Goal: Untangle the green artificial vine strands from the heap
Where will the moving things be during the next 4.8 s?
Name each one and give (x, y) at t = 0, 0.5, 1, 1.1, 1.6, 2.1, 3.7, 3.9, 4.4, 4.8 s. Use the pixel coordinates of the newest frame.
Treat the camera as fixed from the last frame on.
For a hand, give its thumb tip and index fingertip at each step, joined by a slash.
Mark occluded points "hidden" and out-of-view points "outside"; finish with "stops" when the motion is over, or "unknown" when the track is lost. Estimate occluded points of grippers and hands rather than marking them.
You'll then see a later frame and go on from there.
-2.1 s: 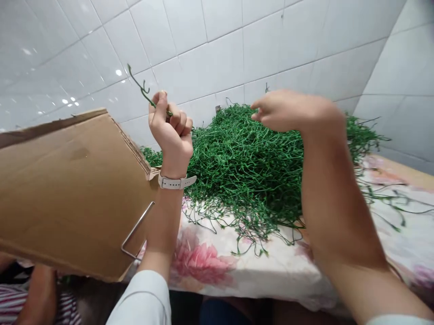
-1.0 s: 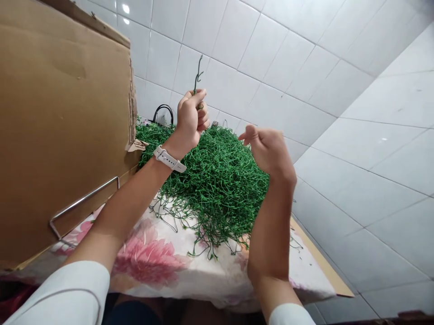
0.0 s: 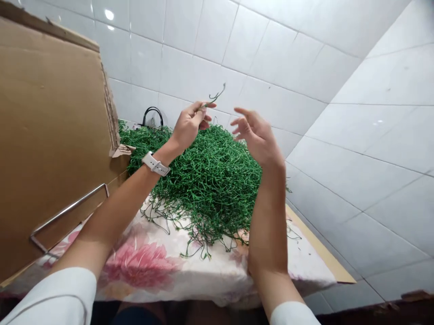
green artificial vine strand: hidden hidden hidden hidden (268, 111) (345, 60) hidden hidden hidden hidden

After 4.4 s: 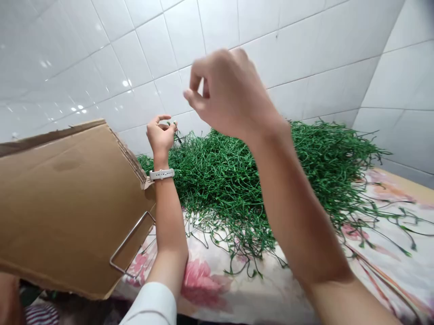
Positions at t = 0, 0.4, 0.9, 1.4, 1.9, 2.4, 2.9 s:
tangled bunch of green artificial vines: (174, 132) (175, 135) (190, 135) (219, 109) (211, 106) (182, 115) (67, 166)
left hand: (175, 123)/(172, 120) (175, 122)/(172, 122) (179, 123)/(183, 132) (196, 156)/(191, 151) (182, 103)/(206, 113) (162, 94)/(177, 98) (20, 151)/outside
right hand: (190, 93)/(194, 104) (188, 142)/(186, 129) (200, 129)/(199, 130) (236, 95)/(231, 102) (221, 84)/(225, 79) (212, 80)/(213, 80) (296, 81)/(290, 80)

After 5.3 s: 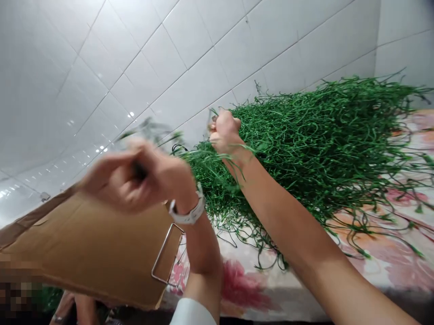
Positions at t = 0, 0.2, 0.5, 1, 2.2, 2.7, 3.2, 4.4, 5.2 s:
tangled bunch of green artificial vines: hidden (138, 156) (134, 148) (158, 143) (170, 182) (156, 185) (152, 165) (167, 157) (150, 144)
right hand: (221, 105)/(225, 109) (251, 84)/(253, 92) (226, 79)/(226, 83) (214, 122)/(221, 119) (160, 83)/(177, 130) (153, 103)/(167, 136) (172, 101)/(183, 116) (160, 102)/(187, 132) unknown

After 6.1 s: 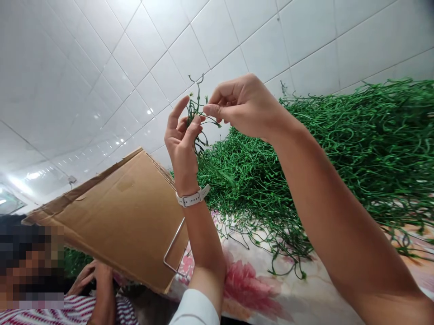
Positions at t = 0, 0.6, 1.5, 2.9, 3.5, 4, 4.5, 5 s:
tangled bunch of green artificial vines: (197, 122) (207, 120) (183, 115) (187, 112) (203, 117) (237, 123) (214, 123) (206, 121)
left hand: (201, 116)/(191, 99) (181, 104)/(199, 110) (169, 119)/(174, 119) (175, 113)/(185, 148) (203, 116)/(207, 134) (230, 127)/(216, 158) (218, 126)/(218, 140) (211, 126)/(199, 143)
right hand: (194, 112)/(214, 118) (217, 97)/(228, 105) (261, 97)/(264, 102) (289, 86)/(284, 84) (196, 82)/(205, 101) (257, 94)/(261, 106) (248, 97)/(249, 90) (208, 109)/(216, 119)

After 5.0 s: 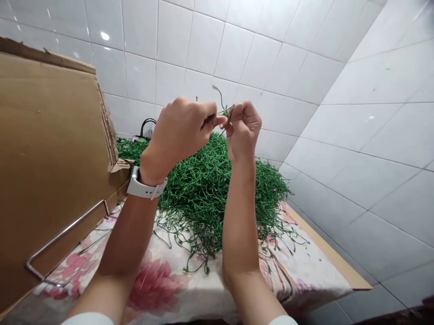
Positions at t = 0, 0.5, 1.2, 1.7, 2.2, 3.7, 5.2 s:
tangled bunch of green artificial vines: (222, 115) (238, 122) (231, 110) (237, 104) (224, 97) (222, 94) (197, 95)
left hand: (227, 123)/(204, 129) (264, 118)/(240, 143) (237, 110)/(228, 110) (234, 103)/(229, 114) (225, 88)/(217, 101) (263, 103)/(262, 112) (205, 73)/(195, 101)
right hand: (228, 107)/(227, 120) (224, 127)/(224, 129) (236, 113)/(229, 113) (266, 100)/(232, 98) (264, 97)/(241, 107) (245, 116)/(242, 121) (252, 113)/(250, 114)

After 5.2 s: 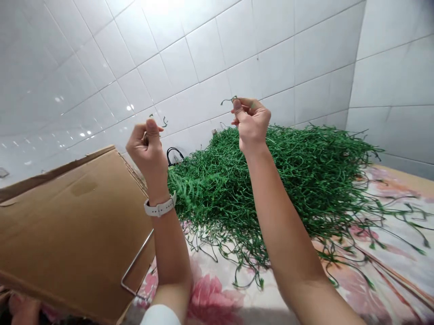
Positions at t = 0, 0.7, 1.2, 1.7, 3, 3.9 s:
tangled bunch of green artificial vines: (160, 131) (178, 149) (174, 153) (181, 146) (178, 148) (188, 140)
left hand: (153, 116)/(163, 134) (175, 135)/(181, 137) (166, 126)/(178, 136) (182, 134)/(184, 128) (177, 124)/(179, 118) (187, 131)/(187, 139)
right hand: (236, 98)/(235, 100) (235, 101)/(235, 107) (207, 114)/(218, 125) unknown

